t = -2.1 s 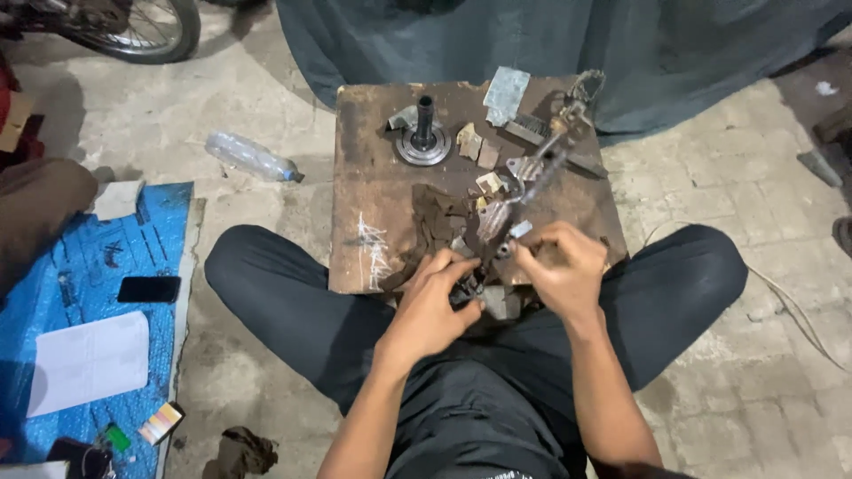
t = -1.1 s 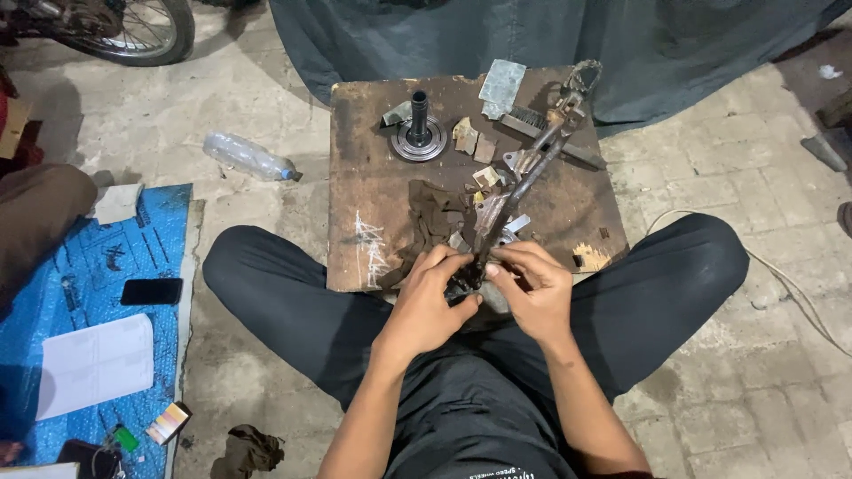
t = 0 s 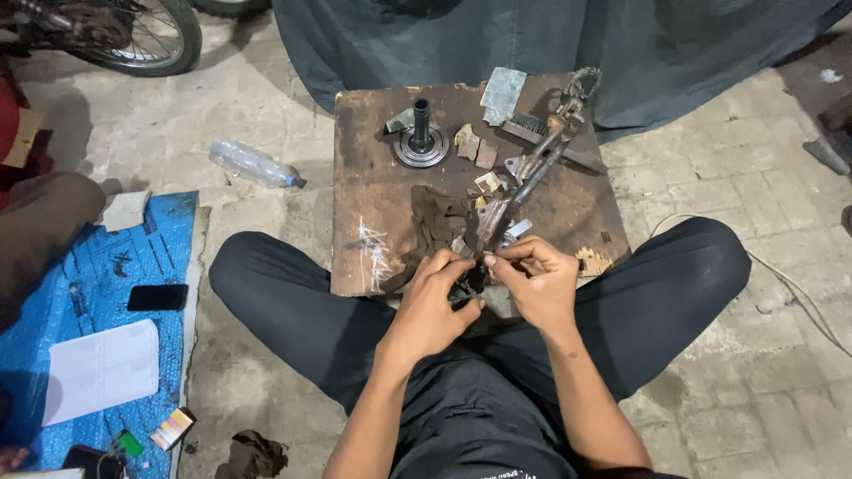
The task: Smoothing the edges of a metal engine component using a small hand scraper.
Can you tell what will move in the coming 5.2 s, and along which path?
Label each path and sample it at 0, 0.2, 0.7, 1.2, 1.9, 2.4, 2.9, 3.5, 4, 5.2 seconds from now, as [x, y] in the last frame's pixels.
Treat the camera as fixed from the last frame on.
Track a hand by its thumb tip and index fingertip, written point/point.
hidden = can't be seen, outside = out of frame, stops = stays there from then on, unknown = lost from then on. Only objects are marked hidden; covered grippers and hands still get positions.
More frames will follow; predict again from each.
small sandpaper scrap: [487, 255] [487, 257] [485, 259] [483, 258] [532, 236] [542, 240] [552, 244] [518, 263] [526, 237] [556, 238]
right hand: [490, 261]/[498, 255] [491, 263]/[498, 258] [489, 267]/[497, 260] [488, 267]/[495, 262] [534, 242]/[531, 236] [618, 237]/[609, 235] [557, 247]/[558, 230] [520, 266]/[519, 258] [536, 247]/[543, 242] [556, 243]/[553, 232]

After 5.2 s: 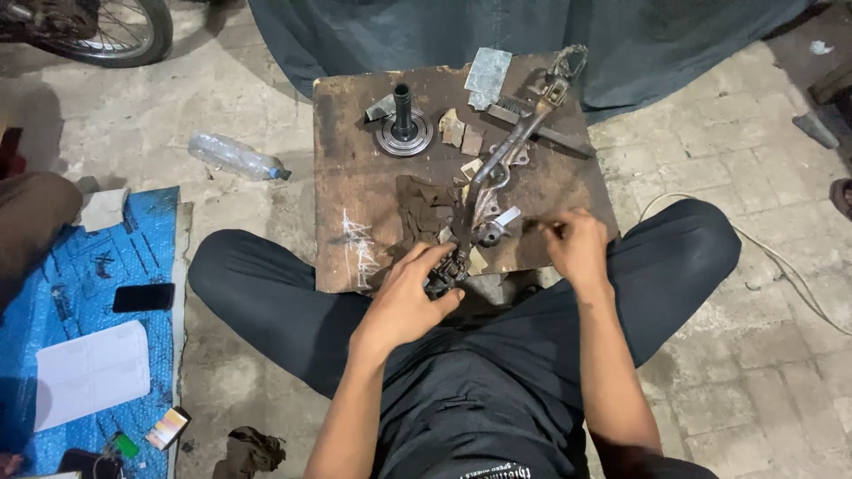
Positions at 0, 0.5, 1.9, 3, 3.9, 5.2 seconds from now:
small sandpaper scrap: [543, 226] [538, 219] [506, 224] [484, 248] [473, 250] [467, 258]
right hand: [544, 231]/[540, 220] [537, 227]/[538, 225] [503, 223]/[501, 217] [481, 254]/[482, 250] [477, 247]/[479, 252] [474, 254]/[473, 264]

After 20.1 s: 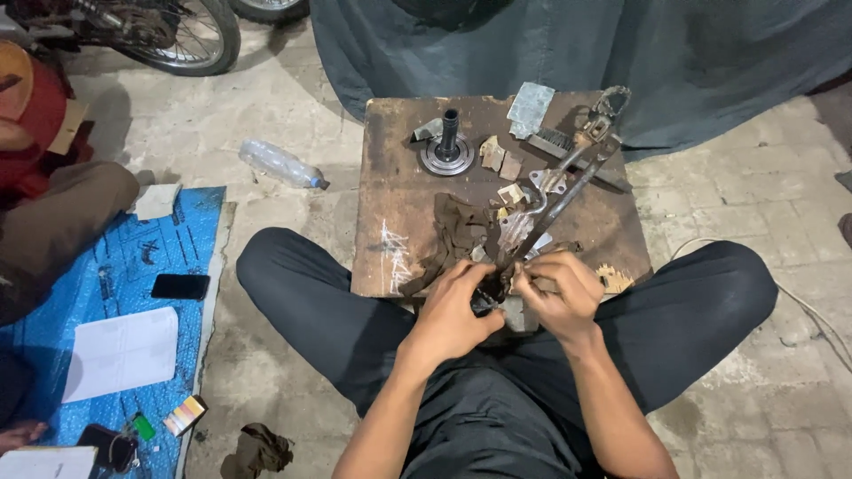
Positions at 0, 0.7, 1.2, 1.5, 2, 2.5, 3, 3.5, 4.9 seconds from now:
right hand: [525, 255]/[528, 274] [523, 257]/[529, 276] [525, 259]/[530, 271] [532, 261]/[537, 264] [523, 273]/[525, 268] [519, 276]/[522, 273] [522, 270]/[527, 267] [524, 268]/[528, 265] [517, 274]/[520, 274]

